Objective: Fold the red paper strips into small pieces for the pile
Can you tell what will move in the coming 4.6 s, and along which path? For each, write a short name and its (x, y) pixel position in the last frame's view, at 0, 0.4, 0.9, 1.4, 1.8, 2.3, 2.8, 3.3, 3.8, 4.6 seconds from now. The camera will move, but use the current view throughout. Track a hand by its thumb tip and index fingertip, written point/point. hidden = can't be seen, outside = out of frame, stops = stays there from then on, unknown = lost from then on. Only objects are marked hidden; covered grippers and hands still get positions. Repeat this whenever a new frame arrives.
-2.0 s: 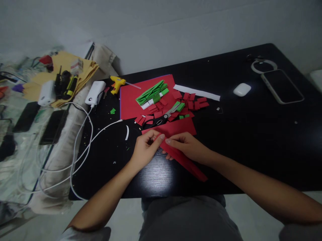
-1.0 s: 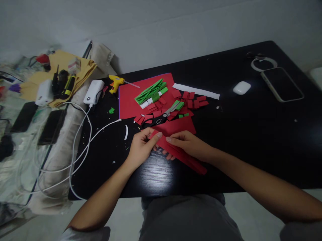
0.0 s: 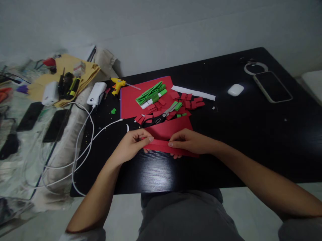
narrow folded red paper strip: (169, 147) (166, 162) (165, 157) stops
left hand: (154, 138)/(152, 142) (161, 158)/(158, 163) (157, 159)/(158, 159) (159, 164)/(168, 154) (160, 167)/(168, 155) (159, 169)/(168, 157) (161, 167)/(167, 157) stops
right hand: (167, 146)/(170, 153) (166, 161)/(171, 165) (180, 153)/(170, 149) (177, 157)/(169, 155) (179, 160)/(172, 158) (180, 160)/(170, 157) (180, 161)/(169, 156) (181, 162)/(170, 155) (181, 163)/(170, 155) (189, 158)/(179, 154)

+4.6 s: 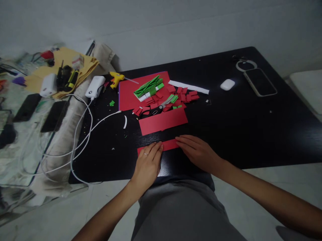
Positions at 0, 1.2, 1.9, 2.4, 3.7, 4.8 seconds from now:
left hand: (157, 156)/(165, 146) (156, 155)/(165, 146) (157, 155)/(164, 146) (157, 156)/(165, 146) (154, 157)/(159, 148) (151, 159)/(154, 148)
right hand: (183, 147)/(174, 143) (172, 150)/(164, 144) (172, 149)/(164, 143) (170, 150)/(163, 144) (163, 154)/(156, 148) (169, 154)/(161, 147)

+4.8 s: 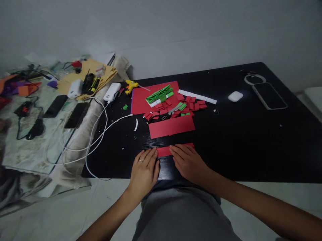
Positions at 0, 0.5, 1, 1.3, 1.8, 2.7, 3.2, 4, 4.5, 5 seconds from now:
left hand: (158, 161)/(161, 151) (156, 156)/(160, 151) (155, 153)/(158, 145) (154, 153)/(159, 146) (153, 154)/(158, 145) (147, 154)/(149, 145) (155, 158)/(156, 148) (148, 159)/(151, 148) (159, 161)/(162, 151) (158, 158)/(159, 148)
right hand: (175, 159)/(168, 151) (164, 153)/(161, 152) (167, 149)/(161, 148) (167, 150)/(162, 150) (167, 152)/(160, 150) (169, 153)/(159, 149) (168, 154)/(160, 150) (168, 155)/(159, 150) (170, 155)/(162, 149) (189, 151)/(183, 147)

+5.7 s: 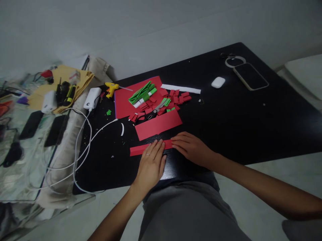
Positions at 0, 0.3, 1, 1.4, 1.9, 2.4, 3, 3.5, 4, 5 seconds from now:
right hand: (174, 146)/(170, 146) (174, 145)/(171, 146) (176, 144)/(171, 143) (177, 144)/(172, 143) (177, 144)/(172, 144) (180, 144)/(174, 140) (178, 144)/(174, 143) (179, 144)/(173, 142) (178, 143)/(174, 142) (181, 146)/(174, 144)

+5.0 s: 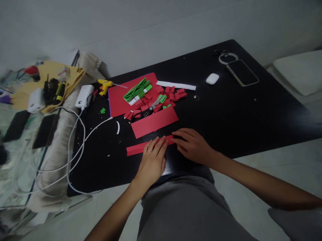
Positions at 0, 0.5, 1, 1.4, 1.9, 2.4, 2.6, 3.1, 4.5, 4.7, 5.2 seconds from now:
left hand: (162, 155)/(169, 140) (162, 155)/(168, 141) (162, 155)/(169, 141) (162, 155)/(169, 140) (162, 154)/(168, 141) (162, 154)/(168, 141) (162, 154)/(168, 141) (158, 156)/(159, 144) (159, 154)/(161, 143) (160, 147)/(160, 142) (160, 147)/(167, 139)

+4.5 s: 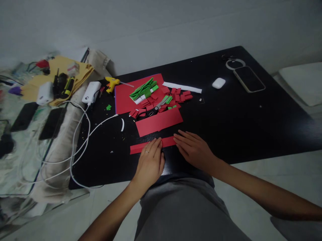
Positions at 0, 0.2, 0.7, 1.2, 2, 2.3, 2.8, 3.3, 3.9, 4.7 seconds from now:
left hand: (162, 153)/(164, 143) (163, 147)/(163, 142) (163, 147)/(170, 139) (164, 148)/(171, 140) (165, 147)/(171, 141) (163, 148)/(168, 140) (156, 151)/(159, 142) (155, 149)/(158, 144) (156, 149)/(158, 144) (148, 149)/(148, 145)
right hand: (178, 144)/(172, 140) (178, 144)/(171, 141) (177, 140)/(172, 139) (177, 141)/(172, 140) (178, 142)/(170, 138) (177, 142)/(171, 139) (171, 146)/(162, 141) (166, 148)/(157, 144) (169, 149)/(160, 147) (166, 147)/(159, 142)

